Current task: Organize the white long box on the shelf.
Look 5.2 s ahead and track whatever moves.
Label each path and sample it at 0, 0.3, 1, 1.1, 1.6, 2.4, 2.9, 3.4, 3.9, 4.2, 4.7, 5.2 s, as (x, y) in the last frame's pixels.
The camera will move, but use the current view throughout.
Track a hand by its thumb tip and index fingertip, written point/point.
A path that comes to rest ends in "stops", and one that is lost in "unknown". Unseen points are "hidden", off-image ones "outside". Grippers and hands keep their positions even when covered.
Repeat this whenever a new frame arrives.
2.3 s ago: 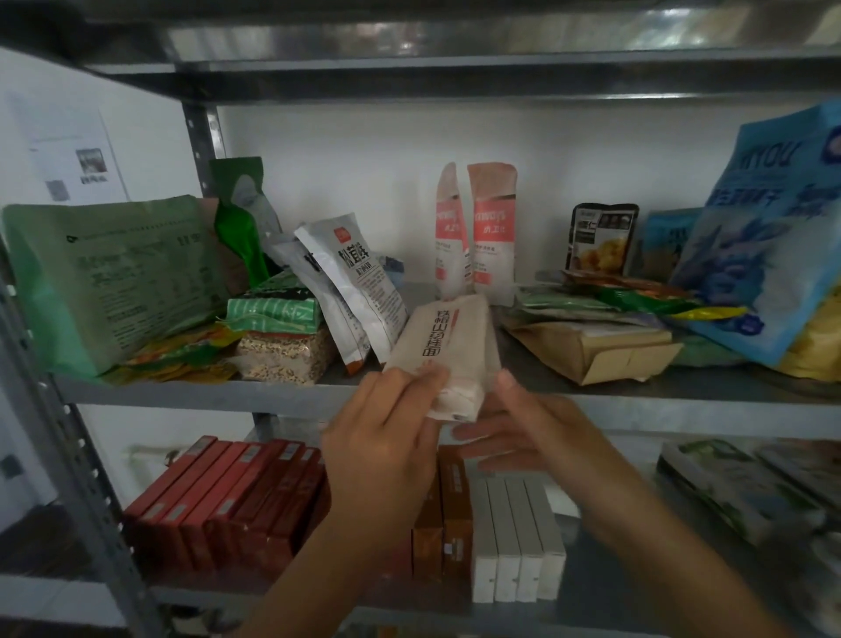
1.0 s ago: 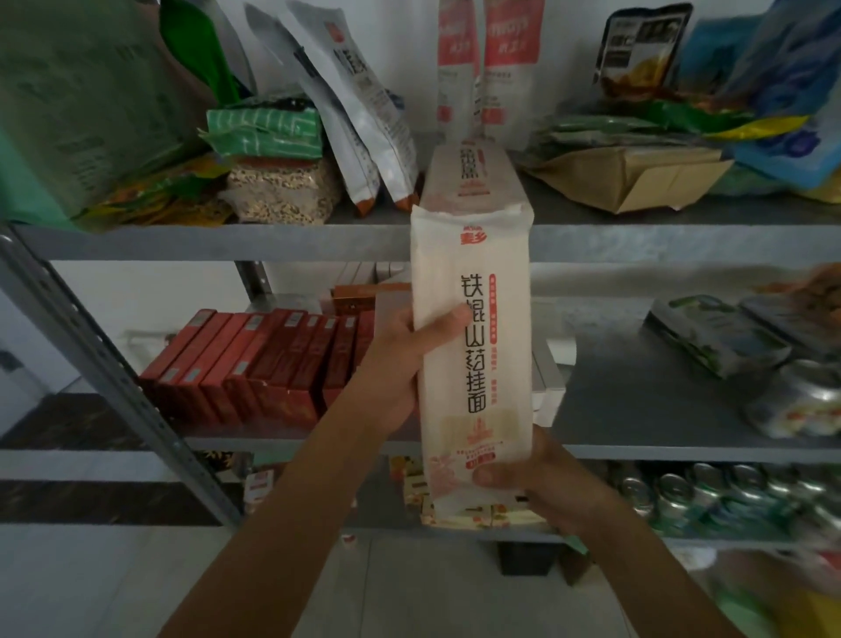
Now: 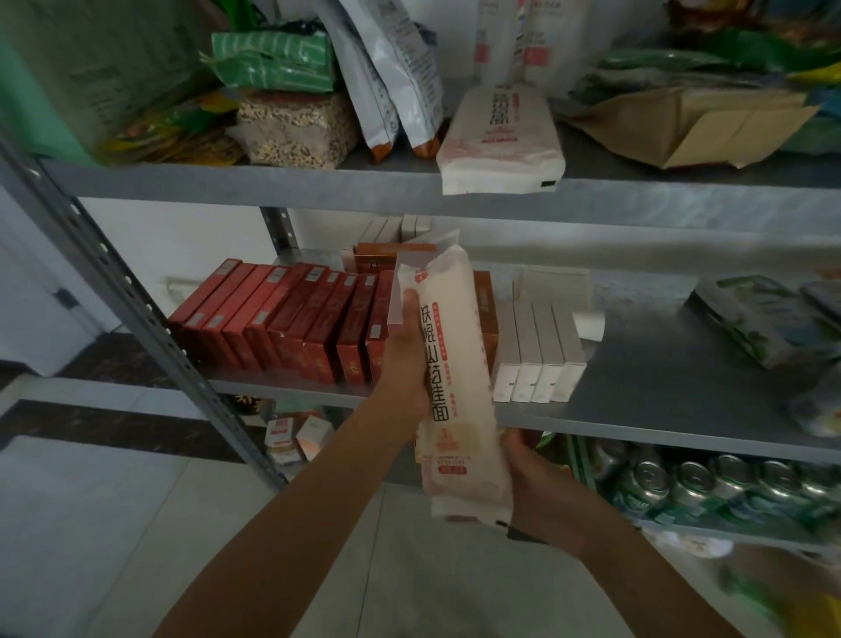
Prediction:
long white noodle pack: (455, 381) (449, 391) (448, 396) (450, 395) (446, 382) (422, 363) (411, 278) (373, 211) (385, 229) (443, 216) (548, 160) (517, 123)
long white noodle pack: (501, 138) (501, 138) (501, 138) (501, 138) (501, 138) (501, 138) (501, 138) (501, 138) (514, 118) (646, 11) outside outside
left hand: (420, 289)/(449, 327) (474, 327)/(466, 351) (430, 335)/(440, 328) (431, 333)/(441, 326) (428, 312)/(422, 306) (431, 373)/(446, 307) (438, 332)/(425, 295) (386, 245)/(370, 211) (381, 252)/(379, 218) (442, 227)/(450, 197) (545, 88)/(530, 80) (567, 161)/(538, 110)
right hand: (485, 429)/(448, 428) (472, 455)/(447, 445) (466, 479)/(440, 439) (469, 475)/(443, 437) (454, 462)/(445, 422) (447, 450)/(437, 396) (426, 365)/(440, 317) (458, 201)/(481, 87) (560, 183)/(546, 128) (718, 3)/outside outside outside

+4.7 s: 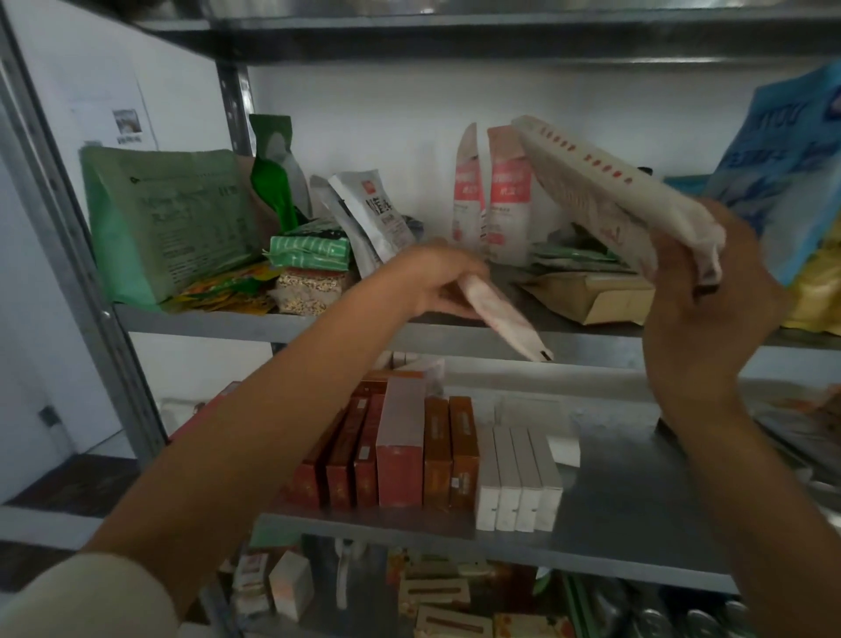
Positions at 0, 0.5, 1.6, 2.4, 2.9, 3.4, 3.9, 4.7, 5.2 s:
long white noodle pack: (502, 316) (479, 289) hidden (475, 295) (475, 295) (475, 295) (475, 295) (475, 295) hidden
long white noodle pack: (615, 197) (604, 226) (501, 346) (446, 492) (431, 493) (457, 480) (433, 448) (459, 477) (480, 355)
left hand: (492, 275)/(483, 267) (513, 319)/(493, 282) (479, 358)/(482, 317) (446, 462)/(421, 433) (437, 482)/(428, 456) (443, 450)/(450, 429) (471, 437)/(431, 419) (466, 479)/(464, 446) (492, 399)/(467, 365)
right hand: (679, 223)/(691, 200) (663, 248)/(664, 230) (475, 484)/(478, 441) (460, 589)/(458, 549) (469, 611)/(477, 516) (472, 550)/(463, 531) (462, 546)/(469, 494) (476, 576)/(476, 549) (483, 478)/(494, 452)

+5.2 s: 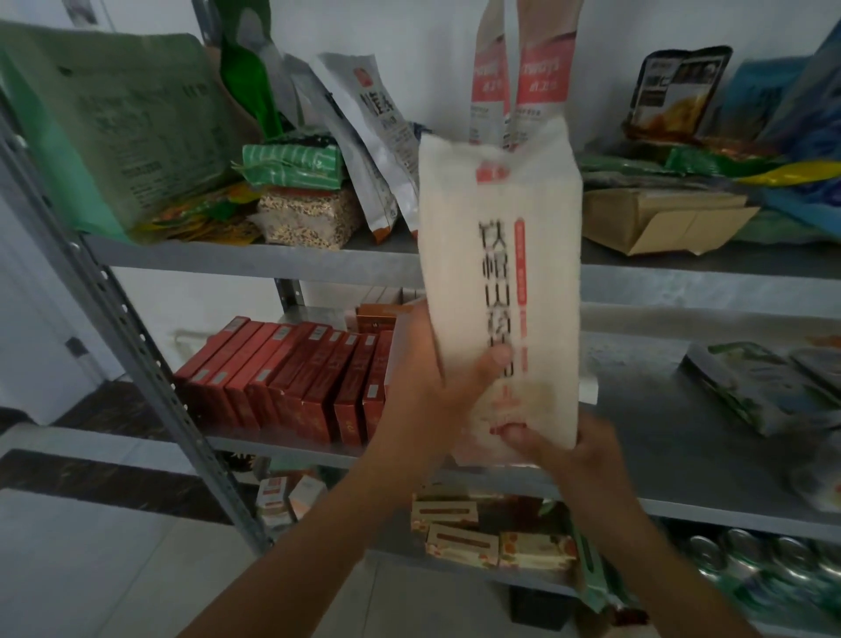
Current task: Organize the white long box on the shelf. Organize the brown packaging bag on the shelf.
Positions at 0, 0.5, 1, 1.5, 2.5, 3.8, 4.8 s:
long white noodle pack: (503, 296) (516, 209) (509, 221) (534, 215) stops
brown paper tea bag: (660, 220) (660, 220) (638, 197) (652, 109) (715, 94) (717, 67) (697, 68)
left hand: (513, 347)/(485, 306) (509, 159)/(489, 86) (559, 189)/(539, 179) (606, 84)/(556, 105) (795, 90)/(658, 73) (647, 56)/(620, 97) (647, 22)/(615, 75)
right hand: (499, 432)/(512, 403) (683, 201)/(701, 142) (637, 226)/(652, 168) (717, 148)/(687, 139) (815, 123)/(722, 141) (658, 170)/(714, 112) (662, 171)/(687, 144)

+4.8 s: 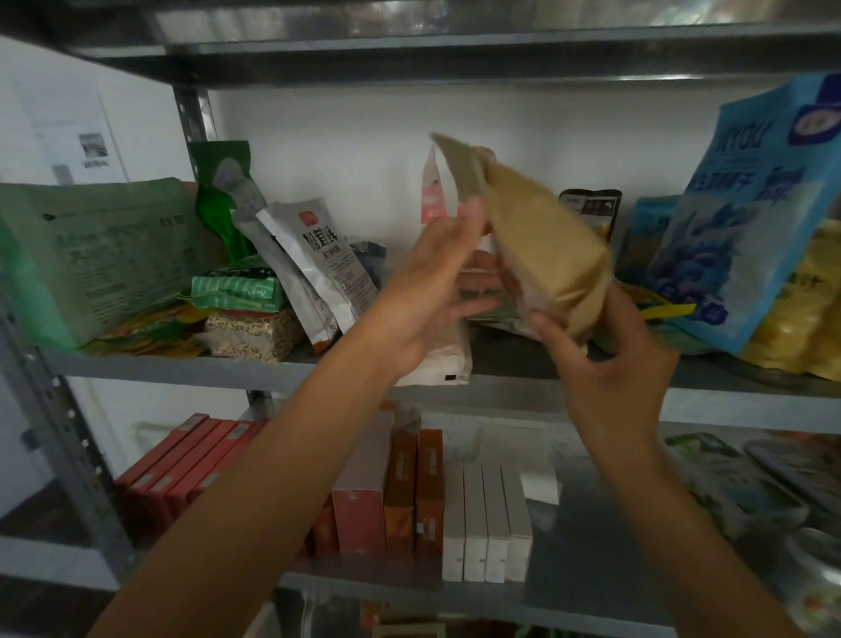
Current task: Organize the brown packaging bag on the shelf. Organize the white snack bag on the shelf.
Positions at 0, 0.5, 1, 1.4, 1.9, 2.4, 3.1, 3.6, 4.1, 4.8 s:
brown paper tea bag: (539, 239) (476, 231) (436, 223) (404, 293) (412, 310) (405, 306) stops
white mushroom seasoning bag: (576, 280) (576, 280) (576, 280) (576, 280) (557, 285) (587, 258) (576, 519) (561, 590) (558, 610) (508, 552)
left hand: (493, 210)/(497, 230) (491, 273)/(470, 236) (442, 229)/(435, 226) (423, 254)/(390, 255) (474, 265)/(468, 259) (523, 243)/(500, 202) (550, 591)/(549, 547) (553, 622)/(541, 578) (528, 586)/(504, 542) (490, 556)/(487, 529)
right hand: (534, 309)/(560, 284) (541, 294)/(530, 279) (484, 265)/(481, 274) (587, 228)/(609, 249) (549, 295)/(584, 255) (600, 278)/(681, 229) (586, 539)/(551, 506) (575, 543)/(551, 526) (566, 563)/(557, 556) (551, 549)/(552, 544)

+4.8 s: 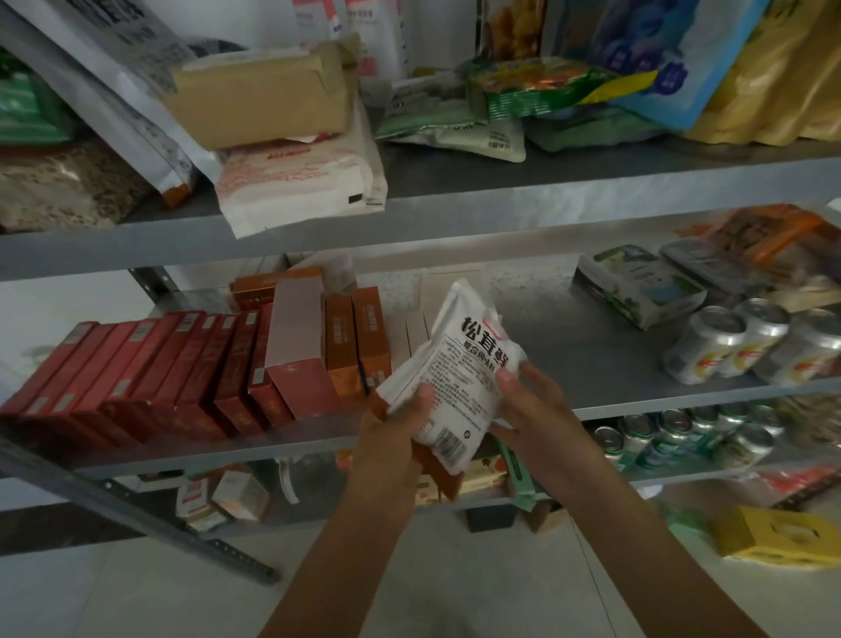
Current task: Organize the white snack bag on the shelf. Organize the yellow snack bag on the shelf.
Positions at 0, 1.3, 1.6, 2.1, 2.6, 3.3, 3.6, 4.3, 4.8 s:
white mushroom seasoning bag: (453, 384) (511, 349) (546, 322) (508, 24) outside (324, 15) (321, 10) outside outside
yellow and green seasoning bag: (552, 87) (552, 87) (552, 87) (552, 87) (552, 87) (537, 59) (550, 40) (564, 164) (617, 204)
left hand: (437, 391)/(432, 368) (482, 387)/(469, 365) (491, 377)/(479, 365) (520, 205)/(516, 91) outside (345, 0)/(352, 6) outside/(342, 3) (548, 108)/(549, 81) (587, 253)/(585, 210)
right hand: (496, 372)/(496, 367) (541, 340)/(516, 326) (579, 311)/(555, 300) outside outside (506, 124)/(504, 77) (511, 35)/(521, 29) (600, 226)/(573, 194) (625, 315)/(614, 275)

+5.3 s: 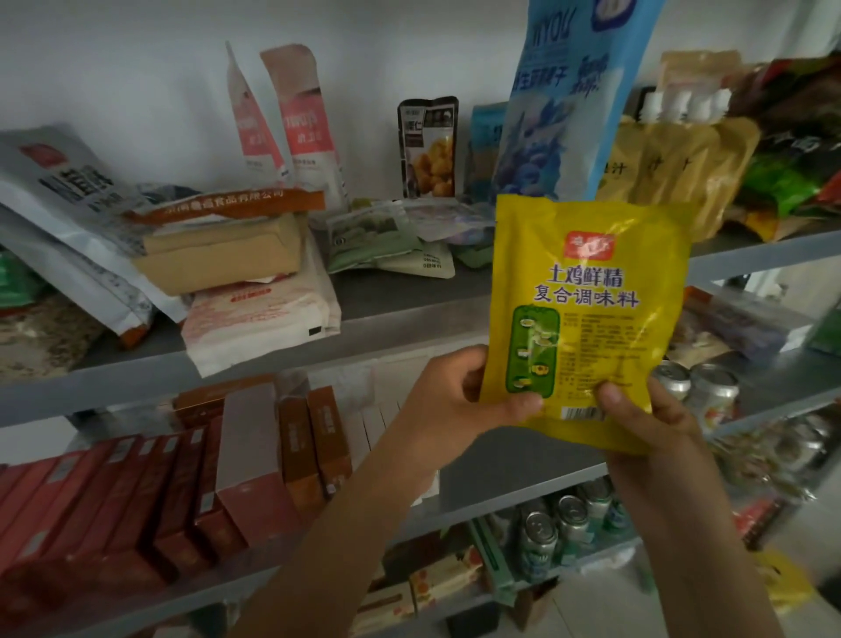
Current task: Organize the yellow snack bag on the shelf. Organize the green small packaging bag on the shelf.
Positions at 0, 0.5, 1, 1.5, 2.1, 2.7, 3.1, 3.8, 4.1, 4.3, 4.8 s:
yellow and green seasoning bag: (585, 320) (597, 341) (503, 306) (552, 321) (466, 216) (257, 160) (271, 170) (242, 191) stops
small pale green sachet: (371, 237) (371, 237) (371, 237) (371, 237) (371, 237) (371, 237) (370, 239) (533, 299) (532, 357) (539, 377) (570, 407)
left hand: (533, 401)/(525, 368) (544, 404)/(528, 359) (510, 345)/(509, 322) (541, 372)/(493, 301) (449, 248)/(444, 222) (276, 163)/(254, 153) (292, 173)/(283, 154) (521, 292)/(528, 339) (513, 331)/(527, 322) (527, 346)/(537, 359) (560, 442)/(575, 463)
right hand: (598, 389)/(585, 364) (600, 419)/(586, 374) (560, 379)/(539, 330) (582, 369)/(572, 361) (501, 217)/(454, 215) (357, 270)/(342, 204) (367, 236)/(353, 207) (562, 313)/(532, 284) (594, 359)/(545, 358) (600, 388)/(572, 437) (577, 384)/(551, 400)

